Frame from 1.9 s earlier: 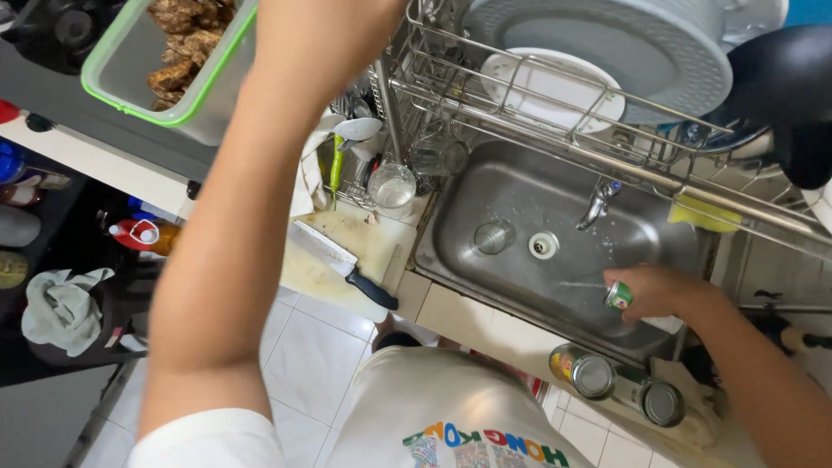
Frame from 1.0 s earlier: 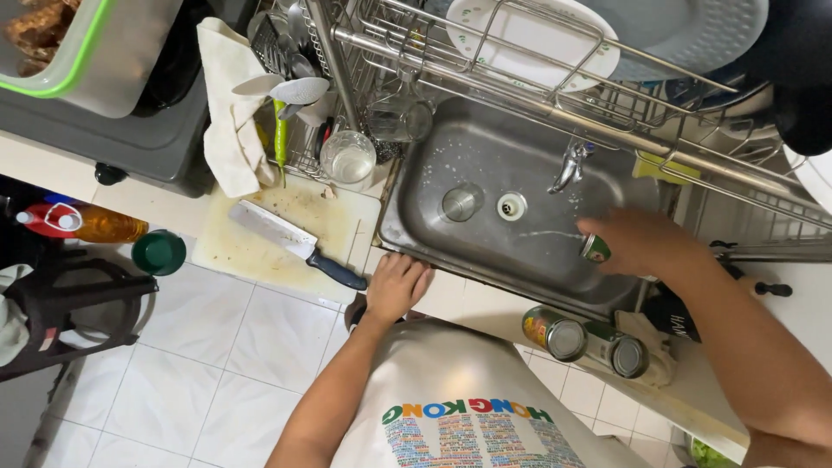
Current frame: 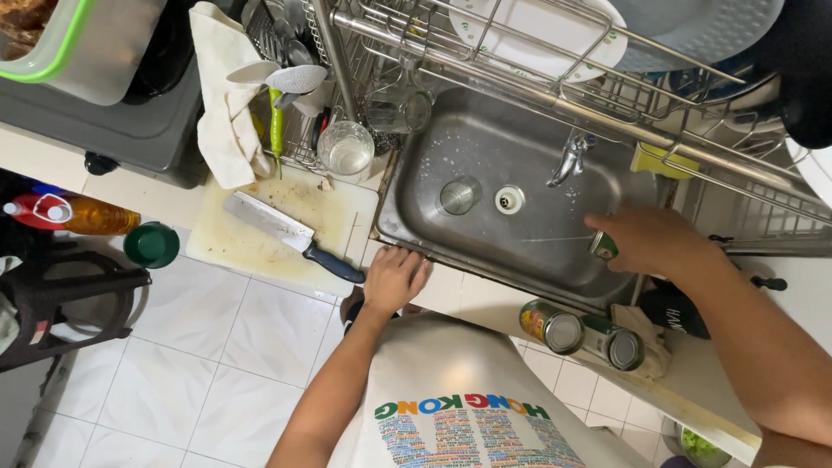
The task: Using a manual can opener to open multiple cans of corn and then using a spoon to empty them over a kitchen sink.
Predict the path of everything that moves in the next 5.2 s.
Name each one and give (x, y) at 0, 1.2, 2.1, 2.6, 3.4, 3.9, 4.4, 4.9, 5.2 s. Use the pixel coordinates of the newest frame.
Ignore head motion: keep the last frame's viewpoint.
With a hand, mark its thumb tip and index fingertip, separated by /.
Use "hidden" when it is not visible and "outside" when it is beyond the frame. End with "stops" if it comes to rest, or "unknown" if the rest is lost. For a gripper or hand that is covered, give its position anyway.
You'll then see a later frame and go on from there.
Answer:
green-labelled tin can: (608, 246) (608, 250) (624, 280) (627, 278) (616, 268) (614, 269) (616, 270) (612, 261) (590, 251)
green and orange labelled tin can: (551, 326) (551, 326) (560, 328) (545, 321) (532, 330) (531, 341) (518, 322) (470, 245) (442, 181)
left hand: (425, 262)/(413, 268) (424, 262)/(414, 268) (546, 349)/(582, 306) (540, 343)/(560, 313) (530, 365)/(543, 301) (525, 386)/(528, 311) (515, 361)/(529, 315) (451, 262)/(495, 236) (455, 220)/(504, 211)
right hand: (613, 267)/(587, 222) (611, 273)/(589, 225) (616, 296)/(602, 240) (621, 299)/(606, 242) (615, 292)/(614, 264) (615, 292)/(612, 267) (617, 293)/(611, 267) (622, 278)/(597, 244) (611, 256)/(571, 229)

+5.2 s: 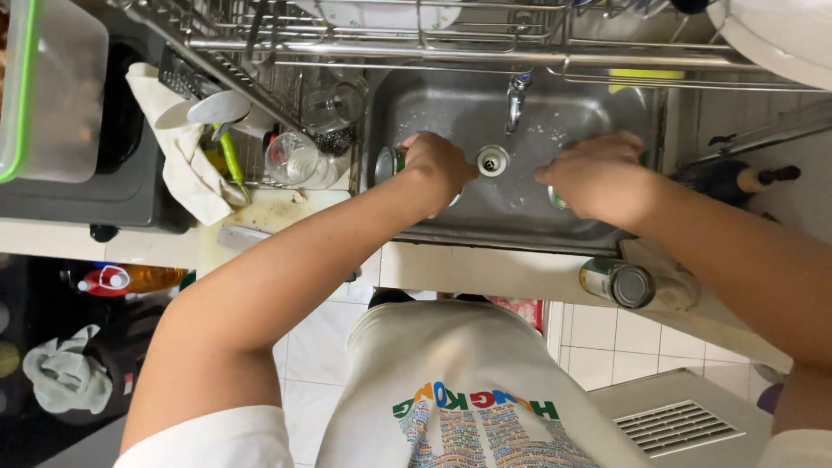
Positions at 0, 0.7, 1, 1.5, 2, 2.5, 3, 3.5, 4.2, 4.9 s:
green-labelled tin can: (567, 195) (614, 157) (606, 158) (606, 160) (606, 157) (605, 159) (608, 164) (596, 167) (622, 157) (480, 254)
green and orange labelled tin can: (400, 166) (427, 158) (442, 158) (448, 159) (449, 159) (448, 163) (442, 170) (439, 175) (440, 163) (417, 249)
left hand: (421, 201)/(471, 178) (458, 170)/(463, 165) (470, 168)/(471, 164) (457, 171)/(467, 168) (457, 173)/(467, 167) (462, 176)/(470, 167) (464, 182)/(472, 174) (464, 185)/(469, 174) (467, 175)/(476, 167) (437, 265)/(417, 236)
right hand: (588, 195)/(543, 178) (588, 173)/(560, 177) (588, 178)/(568, 163) (594, 197)/(582, 151) (598, 183)/(580, 163) (593, 182)/(577, 169) (589, 187)/(578, 174) (574, 185)/(569, 165) (573, 195)/(564, 174) (464, 281)/(485, 221)

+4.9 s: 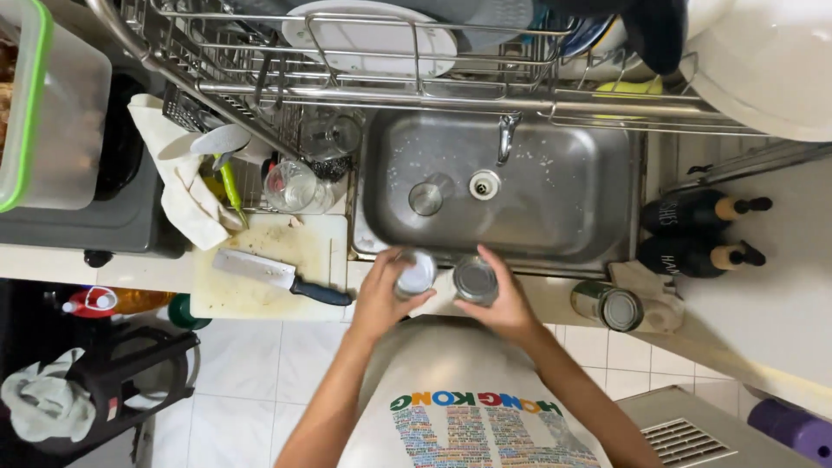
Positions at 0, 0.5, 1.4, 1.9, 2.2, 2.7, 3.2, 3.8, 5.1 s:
green-labelled tin can: (474, 278) (464, 292) stops
green and orange labelled tin can: (413, 273) (409, 293) stops
green-labelled can of corn: (607, 304) (607, 304) (607, 263) (688, 203) (672, 191) (663, 177) (688, 174) (671, 168) (563, 250)
left hand: (433, 289)/(413, 261) (416, 331)/(383, 287) (387, 315)/(369, 284) (387, 317)/(371, 287) (381, 317)/(364, 289) (376, 313)/(360, 284) (379, 312)/(366, 282) (381, 311)/(367, 281) (371, 328)/(362, 311)
right hand: (459, 305)/(480, 246) (572, 327)/(640, 337) (591, 276)/(595, 266) (627, 246)/(605, 229) (613, 237)/(601, 229) (613, 223)/(605, 218) (622, 219)/(613, 215) (614, 204)/(609, 199) (558, 271)/(554, 242)

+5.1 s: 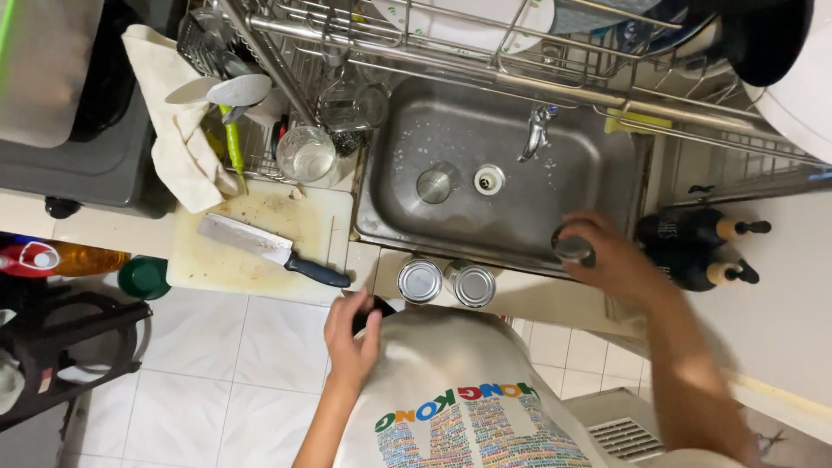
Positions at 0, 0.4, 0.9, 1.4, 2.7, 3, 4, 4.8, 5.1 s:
green-labelled can of corn: (573, 247) (549, 288) (555, 293) (553, 296) (556, 324) (569, 322) (557, 317) (555, 311) (554, 308)
left hand: (379, 310)/(372, 292) (498, 357)/(508, 313) (549, 330)/(546, 262) (544, 318)/(553, 271) (550, 345)/(570, 301) (555, 342)/(579, 299) (548, 343)/(560, 292) (455, 355)/(476, 321) (364, 353)/(378, 318)
right hand: (567, 267)/(567, 239) (528, 312)/(565, 270) (547, 310)/(565, 279) (550, 307)/(552, 285) (578, 307)/(583, 279) (584, 330)/(603, 314) (575, 316)/(580, 303) (261, 179)/(248, 170) (249, 129)/(219, 116)

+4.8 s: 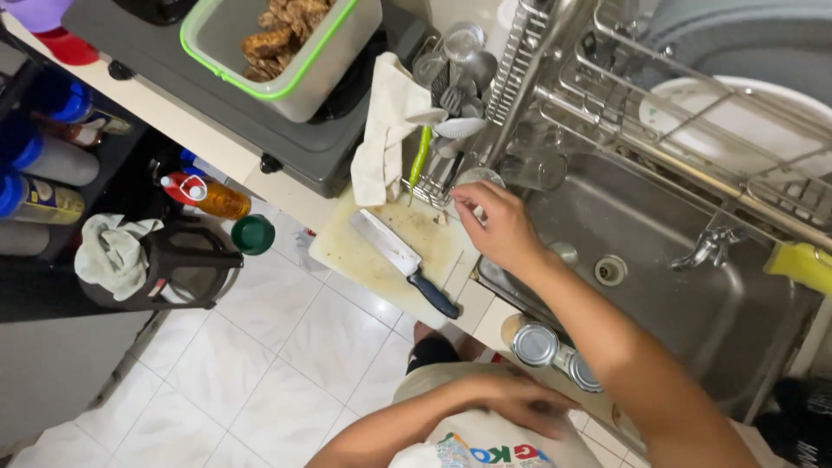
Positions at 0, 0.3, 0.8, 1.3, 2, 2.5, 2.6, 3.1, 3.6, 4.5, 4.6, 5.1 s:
metal spoon: hidden hidden (568, 288) outside outside outside outside outside outside outside stops
left hand: (553, 432)/(578, 407) (467, 388)/(484, 360) (486, 416)/(511, 397) (612, 464)/(627, 422) (648, 466)/(666, 412) outside/(669, 413) outside/(670, 413) outside/(675, 417) outside/(669, 403) (655, 463)/(665, 414) (656, 465)/(665, 415) outside/(664, 414)
right hand: (458, 203)/(453, 192) (449, 158)/(434, 140) (565, 285)/(575, 281) outside outside (749, 464)/outside (750, 465)/outside outside outside outside outside outside

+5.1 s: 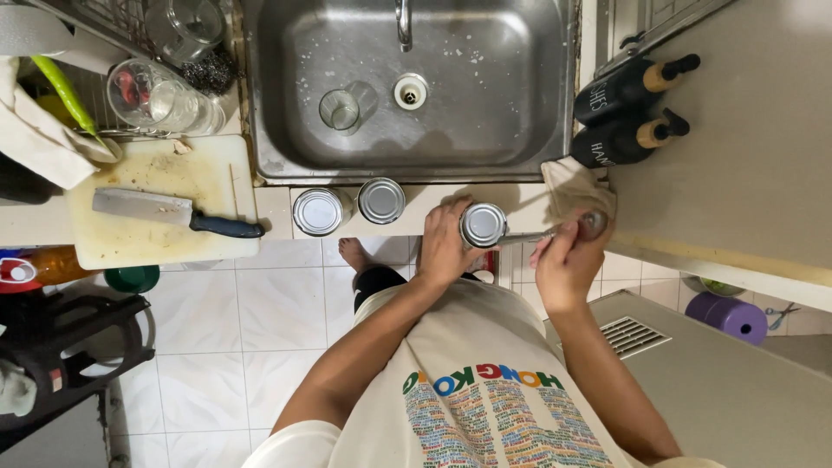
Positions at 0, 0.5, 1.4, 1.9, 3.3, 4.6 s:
metal spoon: (556, 231) (556, 229) (558, 231) (554, 234) (538, 232) (556, 239)
round metal can lid: hidden hidden hidden hidden (511, 202) (530, 216)
left hand: (498, 248)/(470, 197) (489, 249)/(472, 200) (489, 244)/(470, 199) (492, 245)/(470, 203) (485, 250)/(472, 202) (481, 250)/(484, 196)
right hand: (571, 225)/(575, 213) (575, 217)/(583, 206) (564, 226)/(563, 216) (554, 228)/(553, 221) (525, 189)/(527, 208) (545, 217)/(538, 206)

